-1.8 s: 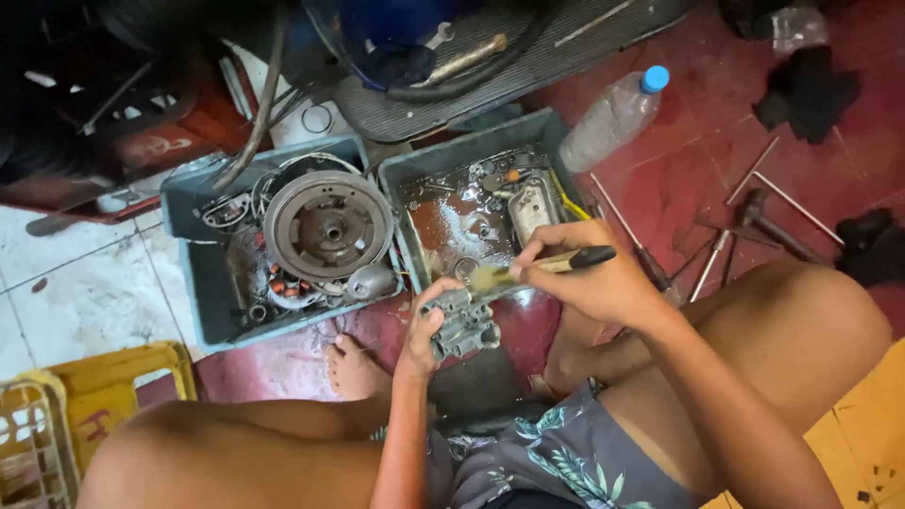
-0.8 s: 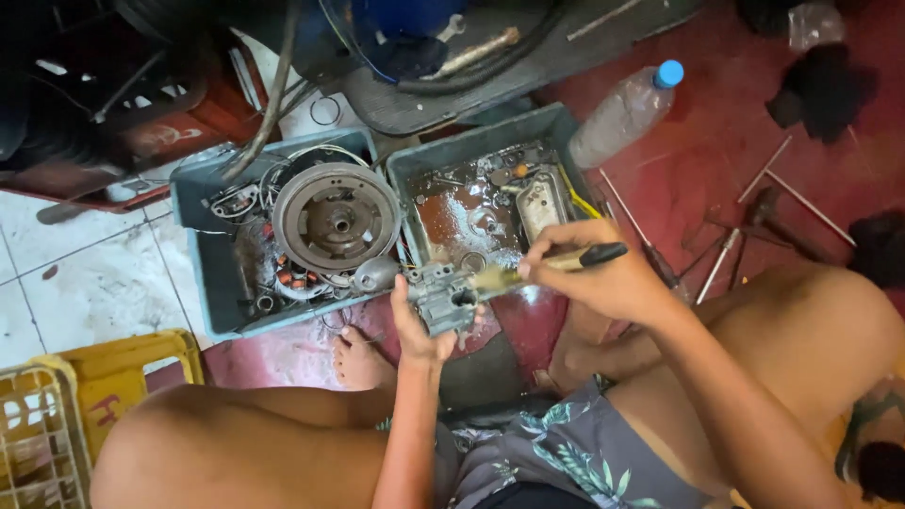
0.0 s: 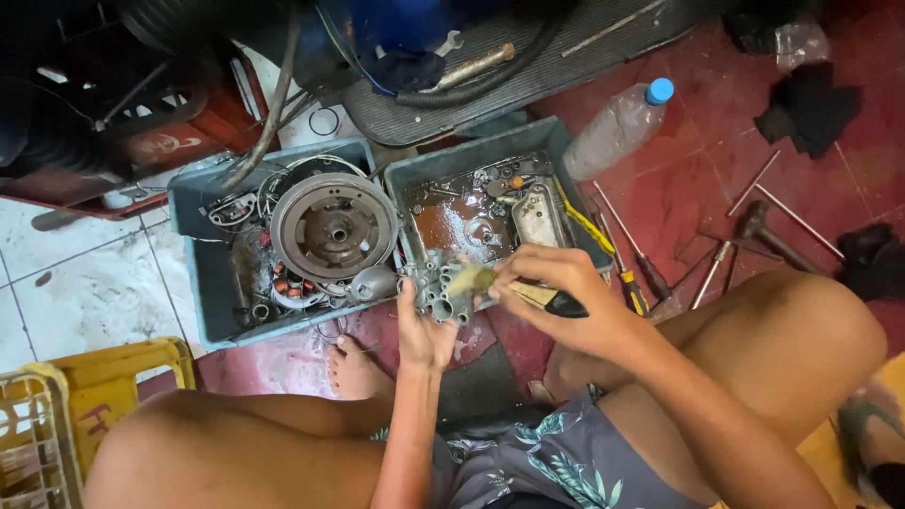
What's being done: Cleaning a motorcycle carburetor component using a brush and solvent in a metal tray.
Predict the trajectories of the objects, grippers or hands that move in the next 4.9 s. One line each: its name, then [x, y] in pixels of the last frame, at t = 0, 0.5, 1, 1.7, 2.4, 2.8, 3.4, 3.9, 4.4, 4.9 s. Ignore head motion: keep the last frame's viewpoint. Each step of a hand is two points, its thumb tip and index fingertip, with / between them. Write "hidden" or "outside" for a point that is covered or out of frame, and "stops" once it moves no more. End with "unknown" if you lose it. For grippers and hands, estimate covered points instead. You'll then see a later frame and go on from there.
grey metal carburetor body: [443, 291] [430, 293] [443, 292] [434, 282] [438, 285] [432, 287] [430, 284] stops
paintbrush with black-tipped handle: [520, 291] [521, 303] [541, 299] [483, 358] [495, 317] [494, 339] [482, 352] [483, 318] [488, 314] [467, 359]
left hand: [403, 276]/[440, 259] [388, 274]/[424, 252] [407, 276]/[442, 249] [405, 273]/[432, 262] [412, 268]/[436, 257] [402, 277]/[428, 266] [395, 269]/[432, 265] [400, 270]/[431, 253] [396, 269]/[428, 251] [386, 264]/[421, 246]
right hand: [497, 290]/[497, 297] [493, 306]/[491, 310] [510, 305]/[516, 304] [480, 364]/[473, 363] [495, 321]/[480, 313] [475, 354]/[465, 344] [479, 362]/[466, 366] [473, 349]/[469, 327] [484, 341]/[475, 329] [492, 373]/[444, 349]

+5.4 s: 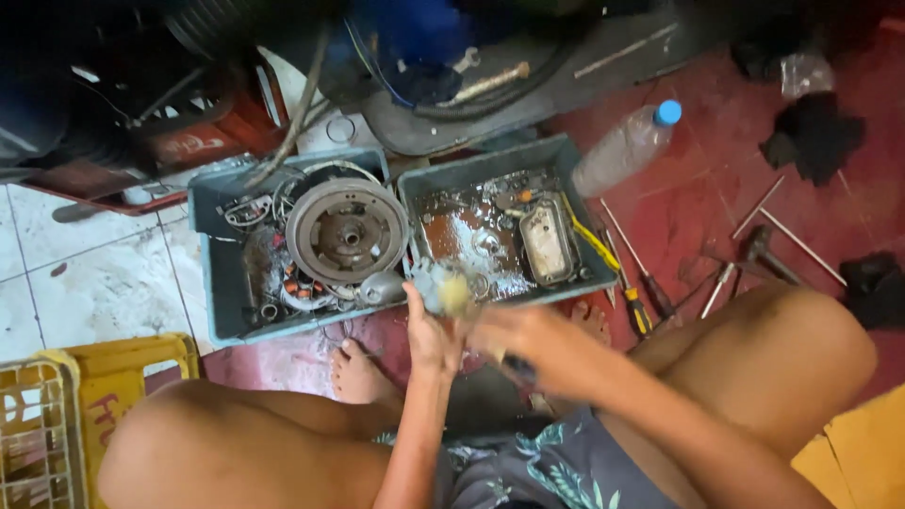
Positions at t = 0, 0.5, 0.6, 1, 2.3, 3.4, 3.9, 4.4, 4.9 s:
grey metal carburetor body: [437, 286] [441, 291] [445, 289] [452, 292] stops
paintbrush with black-tipped handle: [489, 339] [515, 306] [496, 348] [516, 310] [486, 349] [481, 369] [473, 383] stops
left hand: [402, 282]/[437, 266] [403, 280]/[429, 259] [408, 280]/[423, 268] [439, 287]/[420, 273] [501, 306]/[452, 272] [453, 300]/[459, 287] [474, 302]/[442, 288] stops
right hand: [486, 360]/[466, 350] [502, 325]/[492, 308] [484, 349]/[467, 351] [502, 320]/[485, 323] [469, 359]/[456, 358] [484, 359]/[456, 337] [469, 377]/[449, 355] [475, 377]/[452, 356] [481, 380]/[453, 354]

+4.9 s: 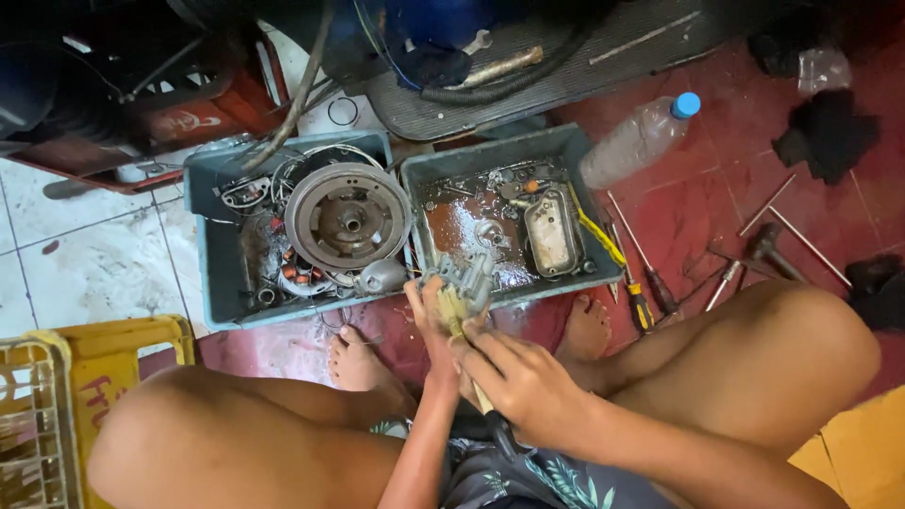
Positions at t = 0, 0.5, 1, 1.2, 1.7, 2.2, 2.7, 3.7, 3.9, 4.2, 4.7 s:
grey metal carburetor body: [461, 279] [463, 281] [463, 280] [463, 282] [464, 285] [454, 285] [446, 283] [449, 289] [460, 295] [462, 298] [468, 298]
paintbrush with black-tipped handle: [478, 379] [477, 381] [478, 377] [483, 385] [493, 379] [512, 346] [498, 356] [529, 352] [557, 316] [547, 314] [570, 296]
left hand: [478, 295]/[451, 282] [448, 290]/[446, 289] [471, 296]/[452, 286] [480, 295]/[445, 284] [476, 301]/[447, 288] [474, 300]/[436, 279] [485, 283]/[428, 287] [489, 301]/[436, 276] [503, 303]/[443, 295] [499, 306]/[454, 301] [497, 303]/[456, 299]
right hand: [484, 374]/[457, 347] [482, 379]/[456, 352] [509, 387]/[462, 355] [520, 407]/[469, 360] [502, 391]/[492, 378] [537, 347]/[489, 314] [488, 369]/[478, 352] [505, 358]/[484, 353] [525, 310]/[514, 309] [516, 304]/[503, 313] [540, 276]/[536, 292]

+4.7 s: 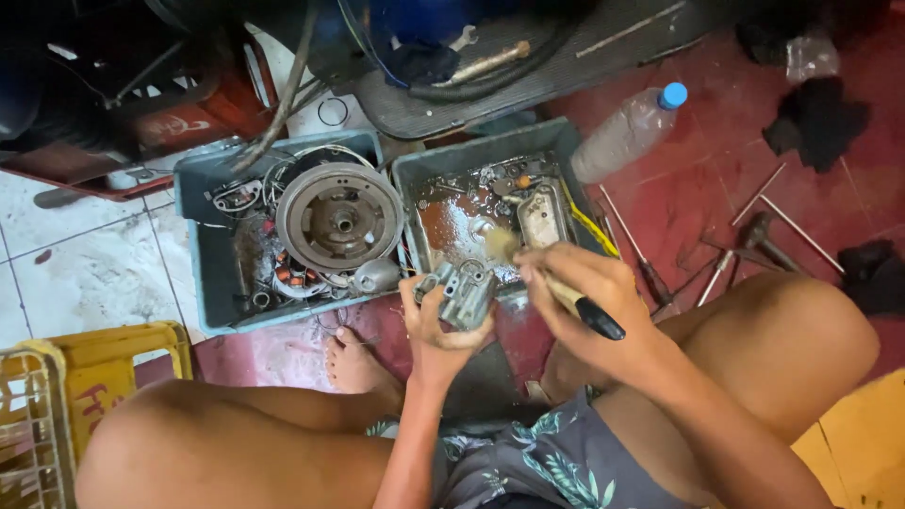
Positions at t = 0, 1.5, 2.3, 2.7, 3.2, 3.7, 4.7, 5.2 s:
grey metal carburetor body: [460, 294] [462, 292] [462, 288] [462, 289] [467, 288] [433, 260] stops
paintbrush with black-tipped handle: [557, 288] [519, 348] [567, 264] [520, 298] [524, 300] [535, 246] [516, 251] [524, 252]
left hand: [489, 298]/[448, 296] [482, 308]/[457, 286] [470, 308]/[452, 291] [461, 314]/[458, 289] [504, 344]/[452, 246] [387, 248]/[430, 228] [392, 260]/[414, 232] [387, 264]/[415, 229]
right hand: [527, 269]/[524, 285] [492, 368]/[473, 360] [537, 249]/[552, 264] [479, 264]/[492, 295] [499, 266]/[476, 267] [518, 253]/[488, 196] [480, 247]/[506, 266] [492, 277]/[504, 258]

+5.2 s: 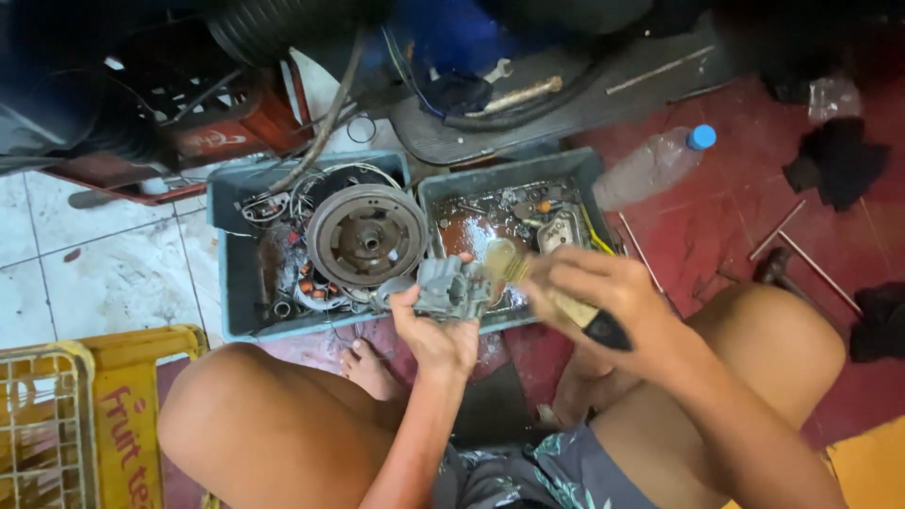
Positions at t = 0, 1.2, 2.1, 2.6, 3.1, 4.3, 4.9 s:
grey metal carburetor body: [452, 288] [457, 289] [457, 297] [470, 312] [472, 313] [464, 303] [461, 303]
paintbrush with black-tipped handle: [560, 298] [548, 366] [579, 342] [605, 361] [600, 355] [572, 336] [566, 344]
left hand: [414, 291]/[441, 258] [421, 286]/[468, 265] [416, 287]/[451, 262] [426, 298]/[489, 262] [438, 287]/[495, 282] [434, 284]/[481, 265] [425, 284]/[473, 267]
right hand: [530, 322]/[539, 301] [504, 369]/[515, 363] [525, 350]/[540, 356] [544, 305]/[561, 311] [529, 371]/[546, 384] [512, 350]/[523, 350] [502, 343]/[513, 359]

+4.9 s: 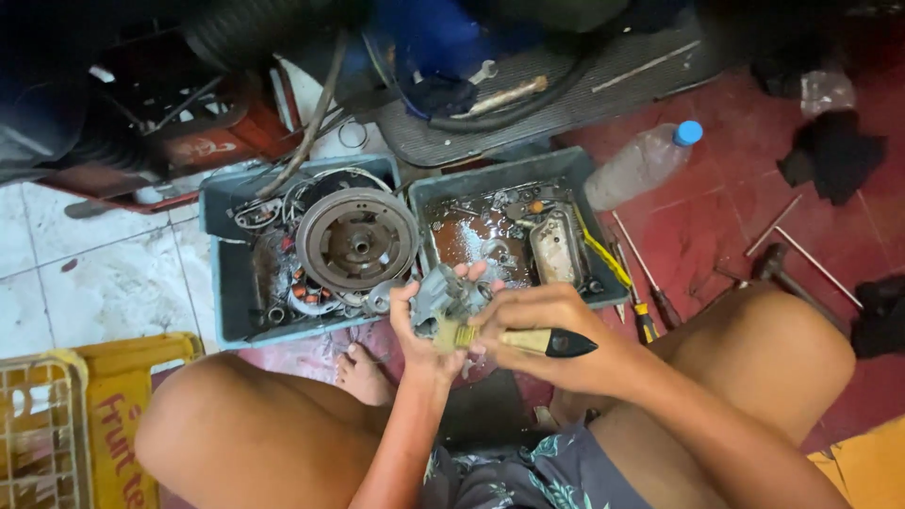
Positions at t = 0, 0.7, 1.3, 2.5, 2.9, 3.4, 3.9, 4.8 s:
grey metal carburetor body: [450, 303] [417, 306] [417, 304] [392, 258] [376, 265] [382, 268] [400, 276] [387, 297]
paintbrush with black-tipped handle: [518, 339] [570, 259] [565, 283] stops
clear plastic bottle with blue cap: [639, 167] [639, 167] [639, 167] [586, 223] [613, 222] [502, 319] [602, 237] [596, 272]
left hand: [412, 284]/[461, 267] [381, 285]/[417, 267] [383, 289]/[416, 269] [355, 240]/[397, 218] [338, 245]/[377, 228] [345, 247]/[381, 232] [363, 256]/[405, 240] [345, 276]/[393, 261]
right hand: [479, 342]/[491, 358] [567, 257]/[568, 253] [593, 233]/[613, 219] [586, 186]/[607, 177] [548, 217]/[571, 209] [493, 289]/[514, 276] [611, 207]/[645, 202] [618, 260]/[637, 239]

